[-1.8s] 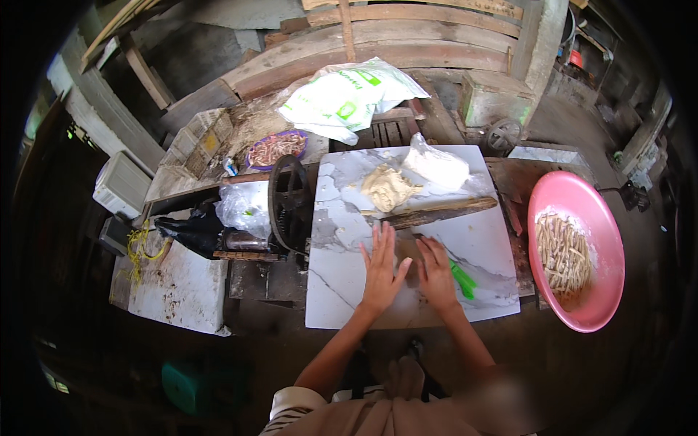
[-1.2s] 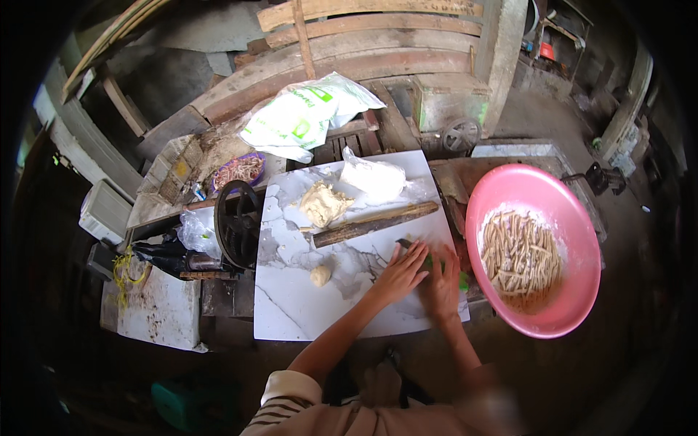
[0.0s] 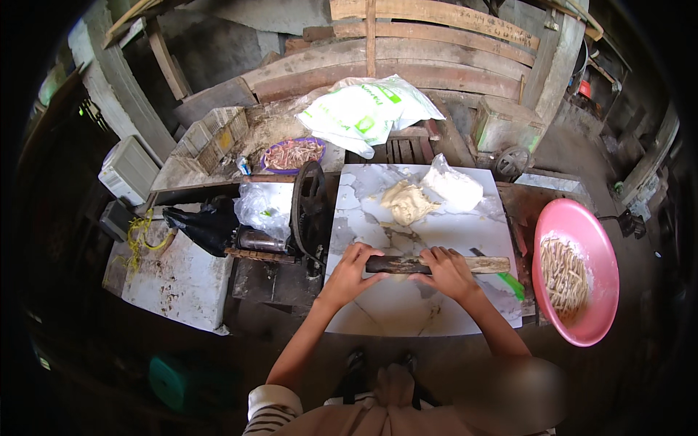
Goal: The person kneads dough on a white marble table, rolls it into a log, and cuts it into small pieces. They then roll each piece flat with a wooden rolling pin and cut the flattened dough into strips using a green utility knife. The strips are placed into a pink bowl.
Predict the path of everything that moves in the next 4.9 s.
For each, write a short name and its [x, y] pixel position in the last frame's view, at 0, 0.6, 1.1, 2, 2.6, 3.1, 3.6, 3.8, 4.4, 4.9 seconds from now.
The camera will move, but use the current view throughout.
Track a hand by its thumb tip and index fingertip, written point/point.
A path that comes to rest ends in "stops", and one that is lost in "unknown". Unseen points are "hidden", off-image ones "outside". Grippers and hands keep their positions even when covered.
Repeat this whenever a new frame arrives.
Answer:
wooden rolling pin: [436, 265] [433, 268] [436, 284] [429, 276] [431, 287] [431, 277] [430, 260] [431, 270] [423, 284] [423, 266]
left hand: [383, 270]/[381, 253] [387, 240]/[386, 249] [380, 272]/[378, 255] [385, 257]/[376, 239] [383, 282]/[374, 259] [386, 266]/[375, 242] [391, 234]/[388, 231] [393, 251]/[388, 255] [384, 264]/[381, 263] [378, 234]/[375, 237]
right hand: [413, 276]/[426, 255] [424, 244]/[429, 253] [417, 271]/[418, 260] [418, 256]/[418, 247] [417, 278]/[419, 263] [417, 262]/[419, 254] [408, 243]/[416, 239] [407, 275]/[412, 255] [401, 280]/[407, 268] [406, 238]/[412, 241]

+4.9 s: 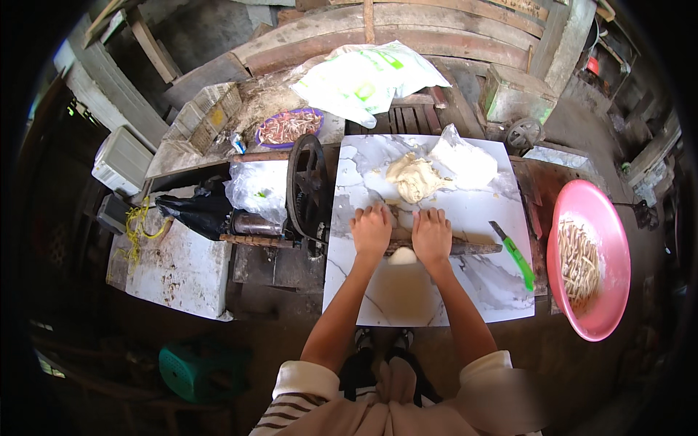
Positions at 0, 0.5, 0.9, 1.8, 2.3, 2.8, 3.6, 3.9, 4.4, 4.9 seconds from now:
wooden rolling pin: [433, 247] [436, 260] [437, 278] [435, 263] [437, 272] [436, 277] [439, 278] [442, 272] [451, 257] [440, 271]
left hand: [383, 212]/[380, 215] [388, 224]/[381, 209] [387, 251]/[380, 233] [390, 239]/[386, 223] [397, 255]/[396, 245] [406, 269]/[405, 257] [407, 256]/[401, 250] [398, 253]/[395, 246] [407, 289]/[404, 258] [379, 255]/[380, 249]
right hand: [414, 217]/[421, 220] [420, 235]/[423, 225] [419, 261]/[423, 243] [418, 247]/[423, 224] [412, 263]/[423, 236] [418, 290]/[424, 267] [429, 286]/[427, 275] [436, 282]/[438, 267] [440, 267]/[447, 245] [428, 278]/[430, 258]

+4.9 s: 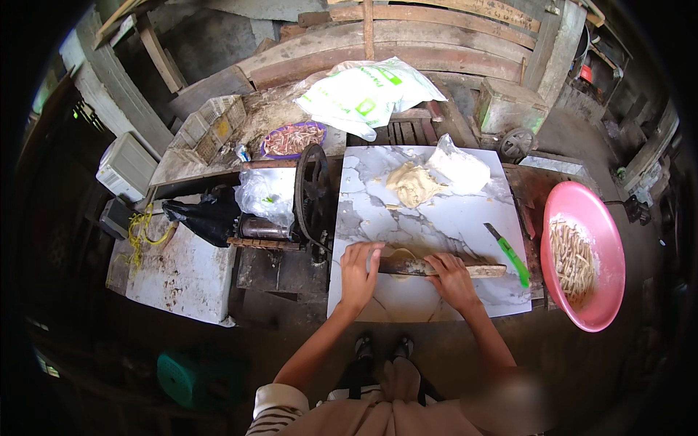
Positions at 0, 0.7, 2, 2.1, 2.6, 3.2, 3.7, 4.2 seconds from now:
wooden rolling pin: [438, 269] [439, 268] [441, 271] [439, 255] [439, 255] [438, 254] [438, 262] [438, 264]
left hand: [381, 255]/[381, 249] [385, 244]/[372, 220] [395, 245]/[372, 224] [395, 221]/[370, 203] [396, 221]/[373, 203] [395, 222]/[373, 205] [398, 234]/[380, 214] [397, 251]/[393, 231]
right hand: [427, 278]/[428, 258] [419, 242]/[426, 233] [414, 251]/[424, 233] [414, 226]/[425, 209] [412, 227]/[427, 208] [411, 230]/[423, 211] [412, 244]/[420, 225] [406, 263]/[419, 239]

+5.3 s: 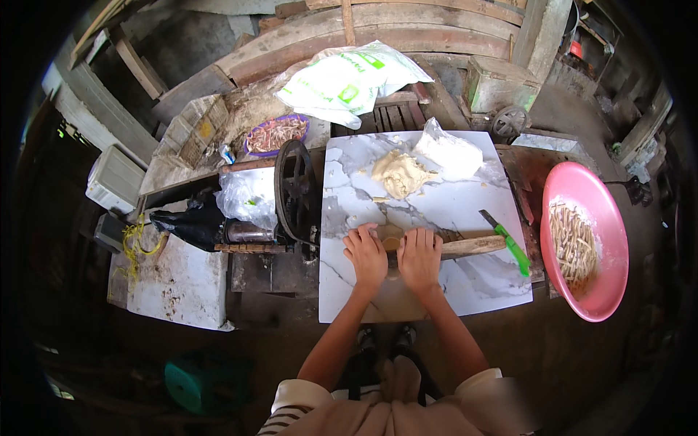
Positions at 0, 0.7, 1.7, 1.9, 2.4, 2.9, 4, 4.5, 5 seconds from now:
wooden rolling pin: [436, 251] [434, 244] [435, 250] [436, 265] [435, 253] [439, 253] [437, 258] [437, 266] [440, 274]
left hand: [375, 235]/[371, 225] [374, 229]/[355, 208] [379, 237]/[361, 211] [381, 255]/[365, 227] [379, 239]/[361, 212] [376, 239]/[358, 211] [378, 242]/[364, 215] [378, 249]/[369, 219] [378, 259]/[369, 232]
right hand: [402, 242]/[407, 236] [399, 234]/[405, 211] [403, 238]/[409, 217] [403, 257]/[412, 234] [399, 240]/[408, 218] [398, 241]/[404, 217] [398, 245]/[403, 222] [398, 255]/[404, 232] [398, 265]/[402, 241]

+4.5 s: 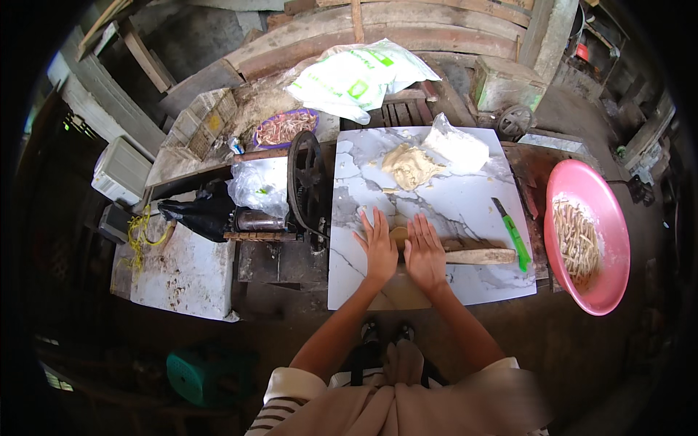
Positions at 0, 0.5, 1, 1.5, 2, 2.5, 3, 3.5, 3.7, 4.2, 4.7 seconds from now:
wooden rolling pin: [445, 257] [448, 265] [448, 275] [447, 260] [447, 258] [446, 243] [446, 238] [445, 237] [445, 237] [444, 235] [451, 259]
left hand: [388, 240]/[380, 211] [388, 250]/[380, 222] [389, 271]/[382, 246] [392, 261]/[391, 247] [392, 238]/[380, 218] [388, 216]/[373, 200] [387, 205]/[368, 190] [386, 206]/[370, 192] [388, 215]/[372, 201] [387, 209]/[375, 195] [395, 258]/[391, 238]
right hand: [408, 246]/[414, 223] [408, 255]/[412, 232] [406, 280]/[410, 256] [423, 271]/[424, 250] [415, 243]/[423, 227] [415, 222]/[423, 205] [412, 207]/[420, 187] [411, 210]/[421, 188] [411, 219]/[421, 197] [408, 211]/[417, 191] [416, 274]/[417, 249]

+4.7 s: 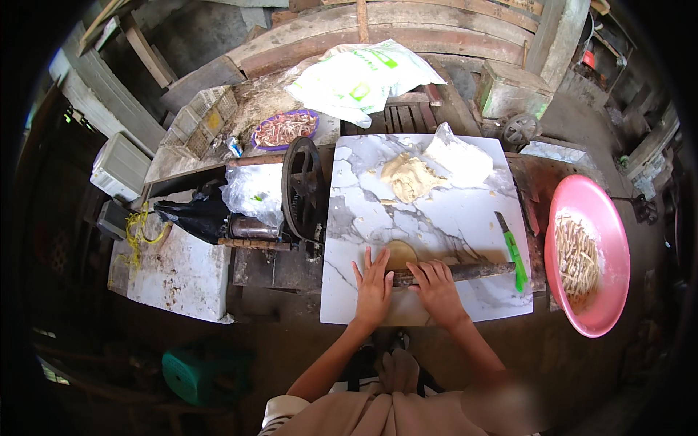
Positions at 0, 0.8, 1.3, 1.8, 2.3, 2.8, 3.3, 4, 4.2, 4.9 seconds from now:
wooden rolling pin: [447, 275] [437, 276] [438, 269] [437, 263] [437, 261] [436, 257] [436, 260] stops
left hand: [389, 272]/[386, 251] [380, 269]/[377, 265] [378, 242]/[374, 238] [377, 235]/[366, 221] [377, 235]/[360, 215] [377, 236]/[356, 210] [377, 242]/[359, 213] [389, 258]/[390, 243] [390, 259]/[386, 258] [379, 223]/[375, 217]
right hand: [410, 288]/[412, 263] [410, 287]/[416, 265] [399, 251]/[412, 238] [396, 244]/[406, 226] [393, 243]/[403, 222] [391, 237]/[401, 215] [396, 242]/[402, 222] [424, 253]/[429, 245] [428, 252]/[435, 255] [411, 220]/[418, 224]

